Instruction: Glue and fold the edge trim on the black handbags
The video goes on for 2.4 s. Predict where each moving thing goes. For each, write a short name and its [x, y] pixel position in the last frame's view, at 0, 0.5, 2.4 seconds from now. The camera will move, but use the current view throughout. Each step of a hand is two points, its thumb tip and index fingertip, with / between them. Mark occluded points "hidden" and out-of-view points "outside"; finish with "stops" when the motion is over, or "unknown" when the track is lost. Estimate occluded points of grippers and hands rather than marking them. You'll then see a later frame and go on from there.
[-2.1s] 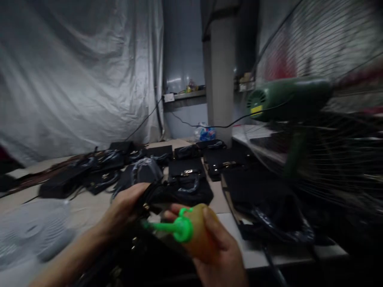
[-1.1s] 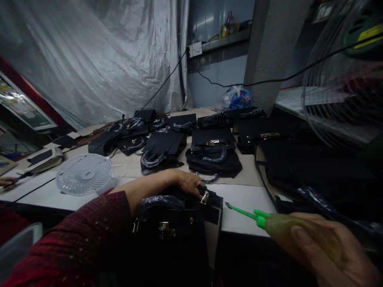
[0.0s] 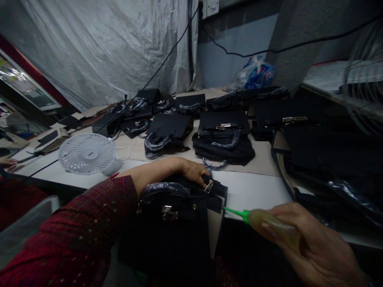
glue squeeze bottle with green nozzle: [268, 226] [267, 224] [280, 222]
right hand: [269, 225]/[268, 218] [272, 229]/[273, 220] [277, 226]/[279, 216]

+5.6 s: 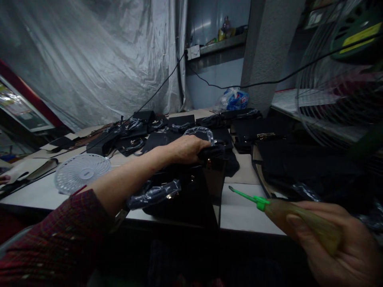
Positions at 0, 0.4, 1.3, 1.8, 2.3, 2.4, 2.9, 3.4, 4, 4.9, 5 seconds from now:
glue squeeze bottle with green nozzle: [294, 220] [258, 196] [249, 194] [248, 199] [245, 196] [247, 200] [247, 193] [244, 199] [244, 198] [245, 198] [246, 202]
right hand: [282, 215]/[289, 209] [254, 198]/[260, 196] [250, 199]/[249, 198] [251, 199]/[249, 197] [250, 198]/[248, 198] [250, 199]/[249, 198] [249, 198]/[247, 198] [245, 198]/[244, 199] [243, 197]/[246, 198] [243, 199]/[248, 199] [242, 200]/[248, 200]

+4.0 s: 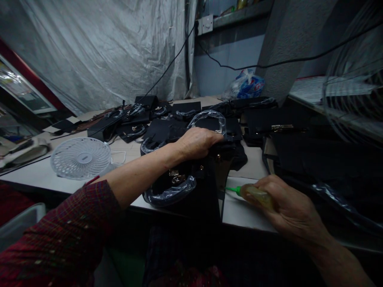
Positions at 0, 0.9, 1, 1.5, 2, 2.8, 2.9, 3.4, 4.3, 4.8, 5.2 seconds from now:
glue squeeze bottle with green nozzle: [254, 195] [255, 196] [255, 199] [259, 199] [261, 201] [260, 208] [260, 209] [262, 205] [262, 216] [263, 219] [300, 231]
left hand: [205, 146]/[213, 148] [204, 146]/[213, 147] [204, 146]/[213, 147] [205, 146]/[213, 147] [204, 145]/[214, 146] [204, 147]/[214, 148] [204, 147]/[214, 148] [204, 147]/[214, 148] [203, 147]/[214, 147] [203, 148]/[214, 146] [193, 142]/[206, 142]
right hand: [252, 194]/[255, 195] [253, 196]/[257, 196] [251, 197]/[258, 198] [256, 195]/[264, 200] [260, 198]/[267, 202] [260, 204]/[265, 208] [259, 205]/[265, 209] [260, 203]/[264, 205] [261, 216]/[263, 218] [261, 222]/[262, 223] [295, 222]/[300, 221]

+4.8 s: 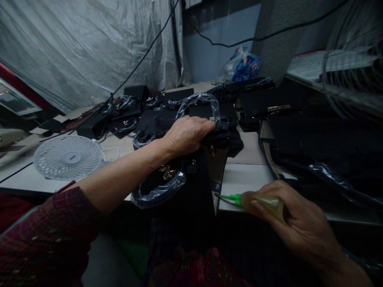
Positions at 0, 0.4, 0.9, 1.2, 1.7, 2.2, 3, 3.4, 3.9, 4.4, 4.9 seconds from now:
glue squeeze bottle with green nozzle: [259, 204] [296, 213] [291, 214] [277, 209] [278, 204] [273, 211] [274, 209] [277, 206] [276, 209] [284, 210] [281, 227]
black handbag with plastic-wrapped handles: [180, 172] [174, 165] [180, 188] [180, 180] [183, 191] [185, 197] [186, 205] [186, 204] [190, 203] stops
left hand: [195, 137]/[208, 135] [184, 132]/[198, 130] [189, 162]/[199, 159] [188, 154]/[199, 151] [184, 173]/[200, 169] [183, 178]/[201, 173] [178, 193]/[195, 189] [182, 200]/[195, 195] [179, 206]/[195, 202] [180, 209]/[193, 205] [183, 211]/[195, 206]
right hand: [256, 207]/[258, 208] [291, 205]/[296, 204] [287, 209]/[291, 205] [275, 205]/[276, 201] [276, 201]/[280, 197] [272, 206]/[273, 206] [271, 203]/[275, 203] [275, 200]/[280, 201] [272, 198]/[276, 202] [280, 200]/[281, 201] [279, 217]/[280, 218]

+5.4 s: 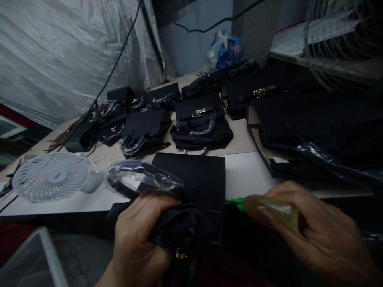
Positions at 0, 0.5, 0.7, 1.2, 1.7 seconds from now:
glue squeeze bottle with green nozzle: [267, 212] [278, 242] [265, 210] [264, 197] [271, 196]
left hand: [172, 215]/[183, 210] [171, 216]/[181, 211] [166, 217]/[181, 211] [164, 217]/[177, 212] [162, 218]/[173, 214]
right hand: [267, 211]/[270, 209] [268, 230]/[268, 223] [265, 204]/[269, 202] [257, 197]/[264, 196] [265, 193]/[272, 191]

